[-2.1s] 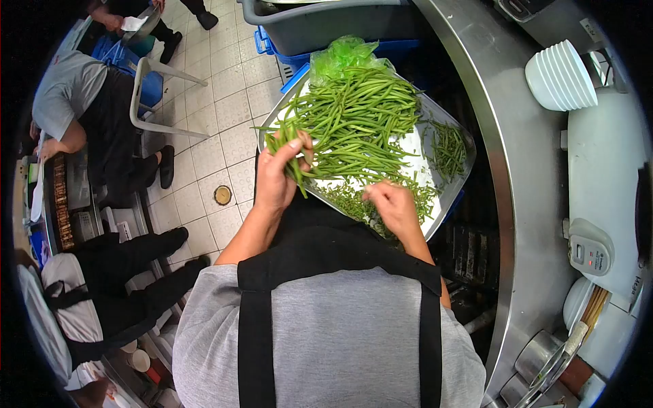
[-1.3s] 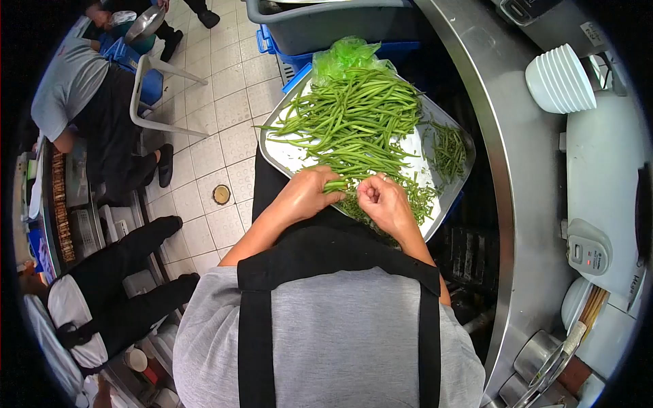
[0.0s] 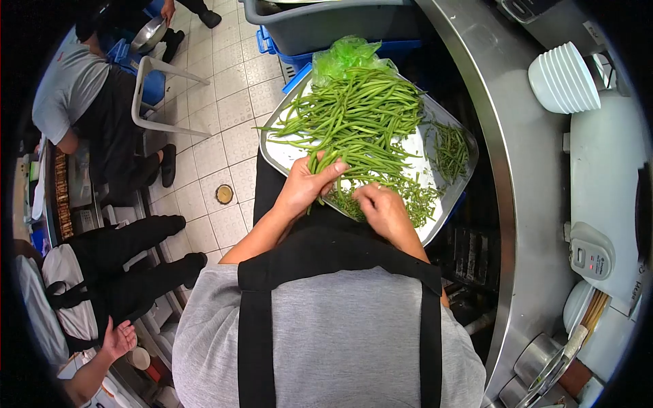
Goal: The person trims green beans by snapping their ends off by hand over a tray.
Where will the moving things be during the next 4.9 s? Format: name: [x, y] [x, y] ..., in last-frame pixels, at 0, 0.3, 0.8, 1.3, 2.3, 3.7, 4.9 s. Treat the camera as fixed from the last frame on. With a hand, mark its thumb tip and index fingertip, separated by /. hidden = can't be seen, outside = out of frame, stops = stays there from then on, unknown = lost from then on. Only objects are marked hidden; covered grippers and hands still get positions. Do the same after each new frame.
left hand: [344, 164]/[342, 168] [344, 162]/[343, 167] [335, 160]/[336, 163] [325, 152]/[329, 157] [344, 163]/[345, 166] [352, 169]/[351, 171] [345, 168]/[346, 170]
right hand: [363, 197]/[359, 197] [352, 200]/[350, 197] [384, 184]/[377, 184] [384, 189]/[385, 184] [361, 200]/[355, 197] [363, 204]/[363, 199] [391, 185]/[391, 179]

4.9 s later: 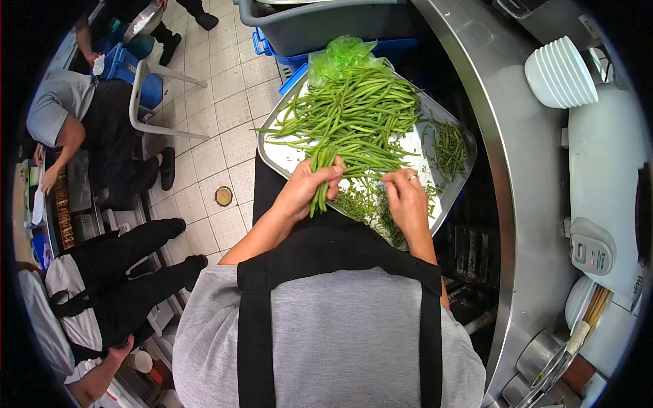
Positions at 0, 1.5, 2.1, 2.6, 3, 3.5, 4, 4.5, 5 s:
bunch of green beans: [321, 176] [343, 189] [336, 182] [323, 170] [314, 168] [337, 194] [308, 175] [333, 178] [345, 187]
left hand: [342, 168]/[343, 170] [358, 199]/[356, 188] [361, 188]/[358, 188] [345, 165]/[348, 168] [333, 157]/[336, 161] [361, 200]/[361, 193] [312, 149]/[320, 154] [356, 183]/[358, 178] [365, 197]/[359, 191]
right hand: [389, 184]/[389, 178] [376, 194]/[377, 191] [386, 183]/[383, 180] [355, 201]/[355, 197] [365, 201]/[360, 201] [377, 191]/[376, 193] [369, 185]/[371, 176] [374, 192]/[378, 187] [374, 192]/[372, 189]

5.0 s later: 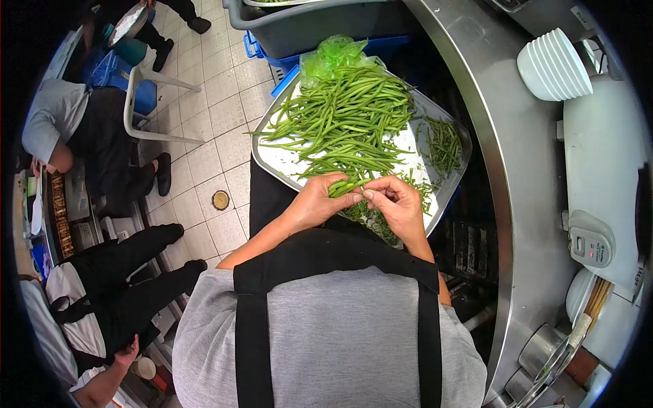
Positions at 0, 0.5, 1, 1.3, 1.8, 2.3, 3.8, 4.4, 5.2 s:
bunch of green beans: [340, 188] [337, 187] [322, 180] [317, 178] [320, 180] [320, 180] [342, 191] [327, 180] [316, 174]
left hand: [360, 197]/[354, 191] [357, 197]/[352, 191] [344, 176]/[344, 180] [337, 170]/[338, 171] [340, 172]/[343, 173] [337, 172]/[340, 172] [357, 201]/[354, 194] [346, 175]/[349, 175] [331, 165]/[334, 164]
right hand: [369, 191]/[367, 188] [376, 189]/[378, 187] [357, 198]/[353, 193] [362, 197]/[358, 197] [369, 196]/[367, 198] [377, 187]/[383, 183] [378, 195]/[378, 193] [363, 199]/[364, 187] [378, 191]/[383, 191]

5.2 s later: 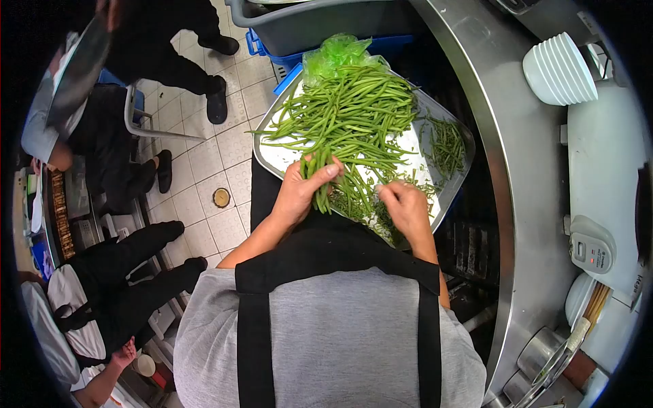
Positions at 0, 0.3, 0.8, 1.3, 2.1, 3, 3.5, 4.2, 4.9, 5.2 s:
bunch of green beans: [319, 175] [321, 177] [341, 187] [341, 186] [329, 179] [320, 180] [328, 183] [302, 167] [307, 174] [309, 176]
left hand: [335, 166]/[338, 165] [343, 174]/[340, 172] [346, 195]/[345, 181] [344, 195]/[345, 181] [345, 183]/[342, 170] [337, 170]/[341, 169] [346, 176]/[350, 177] [315, 151]/[314, 158] [328, 163]/[327, 163] [331, 169]/[330, 169]
right hand: [380, 193]/[386, 193] [368, 199]/[374, 196] [377, 196]/[381, 191] [385, 191]/[387, 186] [408, 183]/[410, 183] [366, 201]/[367, 196] [392, 186]/[390, 190] [356, 199]/[360, 189] [350, 190]/[355, 186] [368, 187]/[370, 184]

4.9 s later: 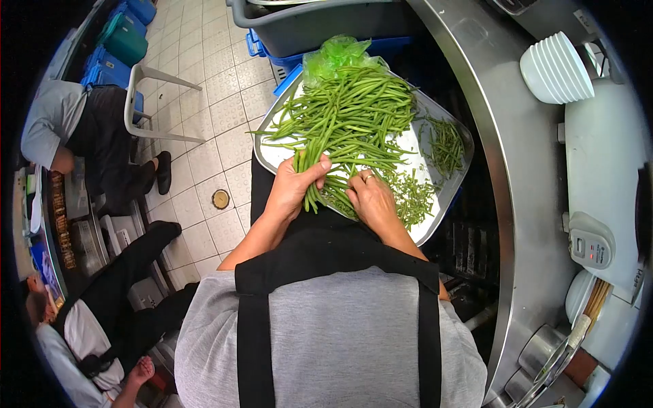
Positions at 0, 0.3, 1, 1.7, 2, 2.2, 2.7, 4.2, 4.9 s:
bunch of green beans: [308, 173] [309, 176] [339, 189] [339, 187] [325, 182] [320, 180] [314, 177] [286, 161] [325, 185]
left hand: [329, 163]/[328, 163] [331, 168]/[330, 168] [352, 198]/[353, 186] [350, 198]/[347, 188] [343, 180]/[344, 179] [339, 173]/[340, 170] [334, 171]/[332, 167] [305, 154]/[303, 156] [340, 178]/[343, 175]
right hand: [350, 190]/[355, 186] [368, 186]/[370, 183] [370, 193]/[371, 188] [380, 186]/[379, 184] [392, 182]/[390, 171] [352, 203]/[352, 197] [368, 196]/[364, 195] [357, 195]/[360, 191] [352, 196]/[349, 197]

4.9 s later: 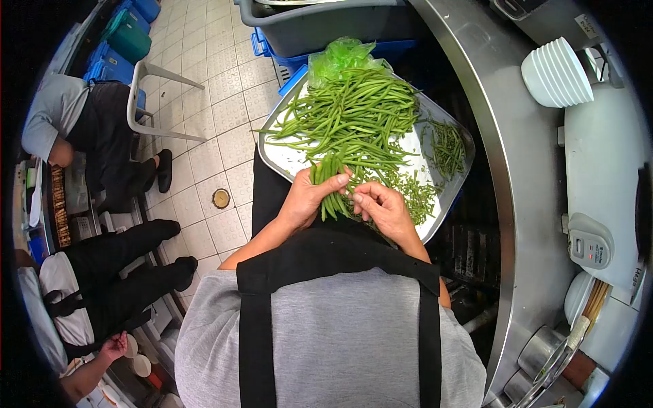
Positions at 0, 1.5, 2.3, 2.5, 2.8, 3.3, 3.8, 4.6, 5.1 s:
bunch of green beans: [330, 184] [333, 189] [340, 191] [342, 192] [346, 195] [319, 178] [303, 16] hidden hidden
left hand: [345, 176]/[348, 174] [354, 186]/[353, 188] [359, 200]/[356, 199] [360, 202]/[357, 202] [362, 205]/[358, 207] [329, 161]/[332, 166] outside/[318, 10] [302, 65]/[293, 43] [311, 143]/[305, 113]
right hand: [356, 195]/[352, 196] [383, 184]/[381, 181] [367, 191]/[368, 187] [371, 194]/[372, 190] [394, 184]/[393, 183] [433, 189]/[435, 185] [436, 192]/[436, 190] [433, 190]/[434, 188] [432, 188]/[433, 186]

